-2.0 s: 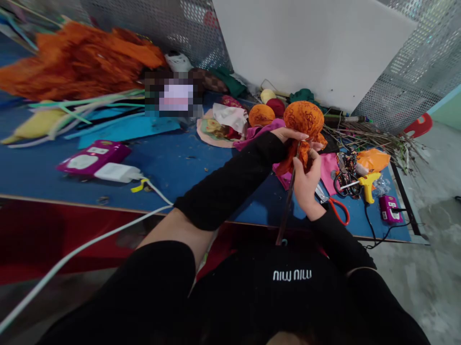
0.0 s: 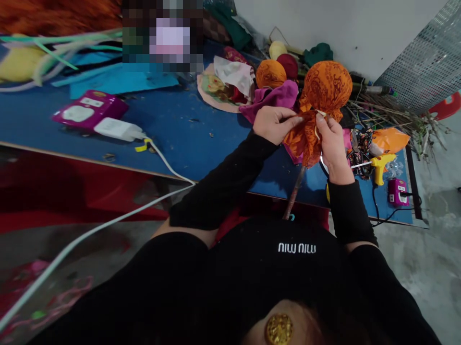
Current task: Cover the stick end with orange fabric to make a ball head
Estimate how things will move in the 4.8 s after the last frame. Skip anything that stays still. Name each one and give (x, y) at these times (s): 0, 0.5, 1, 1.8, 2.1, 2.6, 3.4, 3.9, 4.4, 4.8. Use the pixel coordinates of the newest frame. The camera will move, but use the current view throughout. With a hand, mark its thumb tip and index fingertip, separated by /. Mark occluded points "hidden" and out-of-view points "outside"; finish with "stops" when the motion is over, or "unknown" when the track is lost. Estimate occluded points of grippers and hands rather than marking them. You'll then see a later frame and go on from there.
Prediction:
stick with orange fabric ball head: (326, 88) (329, 89) (326, 91) (322, 93) (321, 92) (320, 93) outside (299, 128) (300, 129) (294, 106)
pale yellow yarn ball: (277, 50) (277, 50) (277, 50) (277, 50) (277, 50) (277, 50) (277, 50) (277, 50) (292, 11) (333, 116)
left hand: (304, 117)/(300, 123) (318, 146)/(320, 145) (324, 113)/(320, 120) (317, 121)/(323, 123) (315, 125)/(324, 121) (322, 103)/(328, 119) outside (279, 131)/(282, 129) (282, 134)/(284, 132) (281, 118)/(278, 115)
right hand: (316, 112)/(310, 119) (321, 112)/(308, 117) (313, 120)/(303, 129) (301, 153)/(295, 160) (300, 151)/(294, 161) (300, 150)/(294, 160) (343, 114)/(341, 112) (288, 41)/(290, 41) (293, 10)/outside (331, 115)/(341, 107)

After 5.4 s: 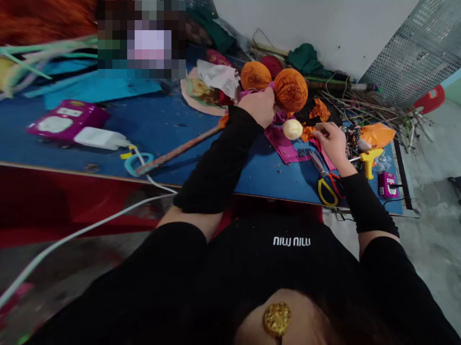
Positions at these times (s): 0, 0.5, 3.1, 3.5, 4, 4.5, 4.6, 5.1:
stick with orange fabric ball head: (290, 91) (281, 95) (292, 112) (294, 117) (298, 123) (303, 121) (310, 119) (321, 133)
pale yellow yarn ball: (292, 129) (300, 128) (362, 120) stops
yellow hot glue gun: (370, 159) (370, 159) (370, 159) (371, 157) (372, 156) (404, 164) (401, 163) (322, 165)
left hand: (277, 106)/(269, 99) (269, 108)/(262, 104) (276, 130)/(277, 122) unknown
right hand: (314, 131)/(313, 129) (297, 136)/(300, 119) (303, 158)/(302, 149) (371, 166)/(379, 161) (368, 168)/(376, 161) (389, 167)/(392, 163) (387, 168)/(384, 163) (314, 171)/(315, 169)

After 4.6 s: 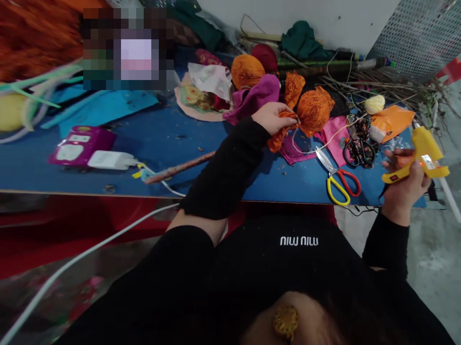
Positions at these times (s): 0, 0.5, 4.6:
stick with orange fabric ball head: (313, 110) (326, 125) (321, 109)
yellow hot glue gun: (426, 153) (329, 163) (395, 145)
left hand: (295, 124)/(296, 120) (297, 140)/(309, 129) (292, 120)/(299, 114)
right hand: (408, 160)/(402, 153) (322, 170)/(322, 167) unknown

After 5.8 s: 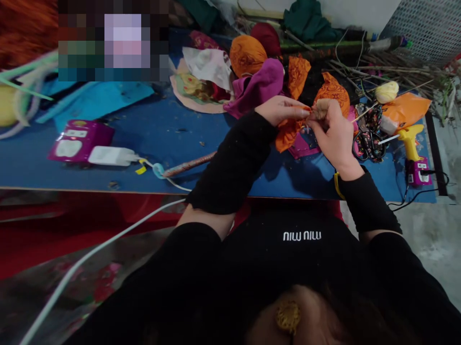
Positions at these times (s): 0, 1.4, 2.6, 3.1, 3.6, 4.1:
stick with orange fabric ball head: (332, 99) (332, 104) (332, 104) (334, 106) stops
left hand: (306, 119)/(310, 115) (298, 131)/(311, 119) (297, 129)/(312, 118) (298, 131)/(312, 121) (301, 133)/(312, 124) (301, 134)/(312, 123)
right hand: (310, 122)/(308, 107) (319, 120)/(310, 119) (312, 126)/(358, 86) (315, 122)/(357, 95) (315, 122)/(350, 94) (315, 126)/(337, 104)

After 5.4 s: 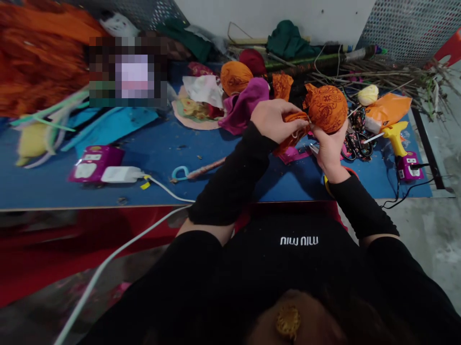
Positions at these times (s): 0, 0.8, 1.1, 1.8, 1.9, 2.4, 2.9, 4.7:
stick with orange fabric ball head: (328, 108) (325, 112) (324, 107) (320, 109) (321, 110) (322, 111) (317, 94) (327, 95)
left hand: (307, 120)/(302, 114) (302, 133)/(298, 136) (306, 130)/(297, 117) (309, 138)/(302, 135) (310, 135)/(300, 135) (311, 134)/(303, 137) (307, 122)/(302, 128) (310, 113)/(311, 121)

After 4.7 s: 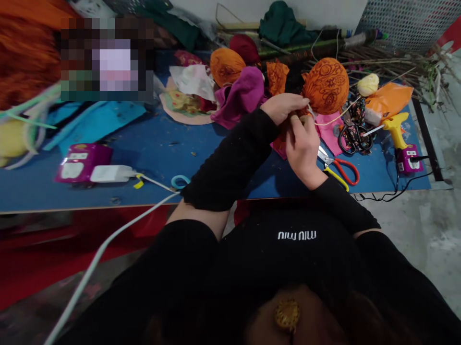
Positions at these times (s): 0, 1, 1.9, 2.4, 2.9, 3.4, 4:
stick with orange fabric ball head: (326, 85) (325, 62) (296, 82) (316, 112) (314, 85) (297, 70) (306, 94)
left hand: (309, 105)/(309, 113) (306, 93)/(297, 100) (274, 105)/(273, 101) (292, 119)/(292, 117) (283, 108)/(286, 103) (276, 94)/(278, 89) (288, 115)/(288, 111)
right hand: (290, 124)/(284, 114) (314, 118)/(315, 122) (326, 88)/(325, 95) (324, 82)/(329, 91) (313, 91)/(318, 106) (300, 102)/(302, 110) (300, 101)/(306, 111)

